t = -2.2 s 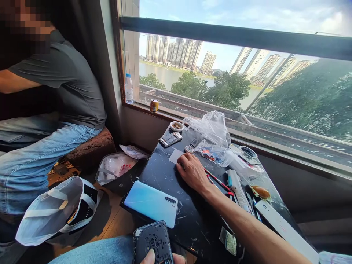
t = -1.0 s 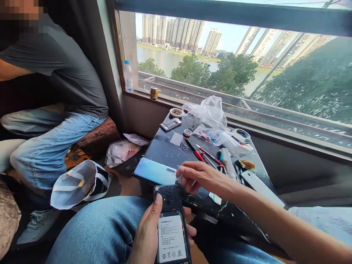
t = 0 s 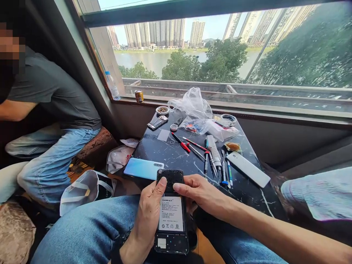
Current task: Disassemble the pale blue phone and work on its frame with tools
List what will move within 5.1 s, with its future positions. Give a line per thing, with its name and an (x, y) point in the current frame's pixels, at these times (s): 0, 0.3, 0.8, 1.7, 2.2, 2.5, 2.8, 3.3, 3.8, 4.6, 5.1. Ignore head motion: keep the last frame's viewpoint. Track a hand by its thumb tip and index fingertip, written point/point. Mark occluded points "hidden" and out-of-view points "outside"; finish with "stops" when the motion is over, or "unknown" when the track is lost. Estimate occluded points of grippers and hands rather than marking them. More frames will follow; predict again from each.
black phone with exposed battery and blue screen sticker: (171, 212) (167, 211) (166, 214) (165, 226) (169, 220) (167, 219) (166, 220) (166, 220) (168, 217) (159, 203) (158, 198)
left hand: (166, 179)/(174, 187) (165, 179)/(171, 187) (162, 181)/(168, 189) (161, 183)/(165, 197) (165, 186)/(173, 185) (162, 185)/(170, 182) (162, 185)/(169, 183) (155, 182)/(166, 190) (163, 189)/(172, 186) (144, 178)/(156, 176) (143, 182)/(162, 184)
right hand: (172, 185)/(181, 198) (172, 180)/(177, 197) (168, 186)/(175, 199) (165, 186)/(181, 203) (168, 176)/(180, 194) (165, 188)/(178, 198) (165, 198)/(181, 204) (165, 196)/(181, 201) (166, 194)/(180, 200) (144, 167)/(161, 176) (111, 129)/(119, 139)

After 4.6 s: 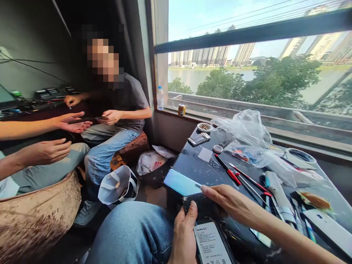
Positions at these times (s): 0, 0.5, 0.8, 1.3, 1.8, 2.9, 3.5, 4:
black phone with exposed battery and blue screen sticker: (208, 238) (203, 229) (205, 230) (210, 245) (205, 239) (201, 236) (197, 236) (202, 245)
black phone back cover: hidden (154, 146) (164, 151) (211, 198) (219, 222) (213, 223) (205, 232) (206, 240)
left hand: (195, 200)/(200, 200) (190, 203)/(205, 212) (192, 205)/(205, 213) (195, 205)/(195, 202) (194, 202)/(191, 191) (193, 201)/(190, 188) (182, 196)/(194, 188) (187, 200)/(192, 195)
right hand: (199, 188)/(212, 205) (164, 137)/(166, 148) (160, 143)/(162, 148) (203, 193)/(198, 174) (216, 220)/(210, 194) (227, 246)/(208, 195) (220, 260)/(202, 203) (213, 256)/(201, 208)

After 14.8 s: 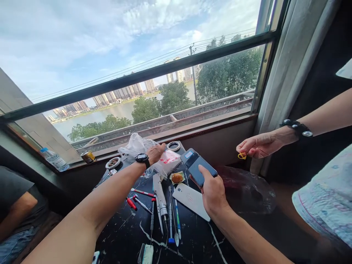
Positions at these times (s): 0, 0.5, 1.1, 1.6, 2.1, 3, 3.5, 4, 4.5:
black phone with exposed battery and blue screen sticker: (199, 168) (195, 169) (194, 169) (191, 183) (215, 252) stops
clear packet of white wipes with red print: (168, 161) (168, 161) (168, 161) (170, 159) (175, 157) (173, 157) (175, 155) stops
right hand: (199, 164)/(198, 165) (195, 166)/(195, 167) (195, 166)/(195, 167) (196, 176)/(198, 174) (228, 250)/(226, 252) (187, 167)/(187, 167) (182, 156)/(183, 155) stops

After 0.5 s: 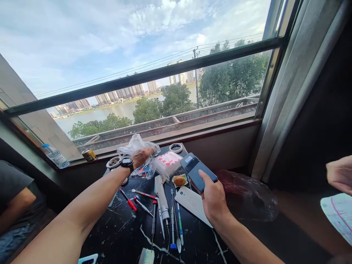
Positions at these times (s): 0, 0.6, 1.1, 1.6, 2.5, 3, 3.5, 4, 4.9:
black phone with exposed battery and blue screen sticker: (199, 172) (198, 172) (195, 187) (218, 260) stops
clear packet of white wipes with red print: (168, 162) (168, 162) (171, 160) (176, 159) (175, 159) (177, 157) stops
right hand: (198, 169)/(198, 170) (198, 169)/(198, 170) (199, 179)/(201, 178) (232, 259)/(230, 260) (190, 169)/(190, 169) (184, 157)/(184, 157) (183, 159)/(183, 159) stops

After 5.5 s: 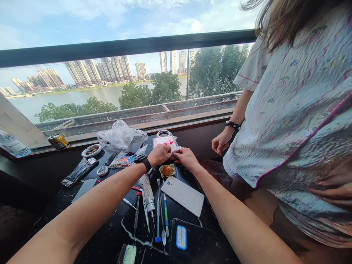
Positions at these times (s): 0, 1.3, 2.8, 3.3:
left hand: (174, 154)/(173, 150) (175, 156)/(173, 150) (167, 150)/(167, 145) (170, 150)/(171, 144)

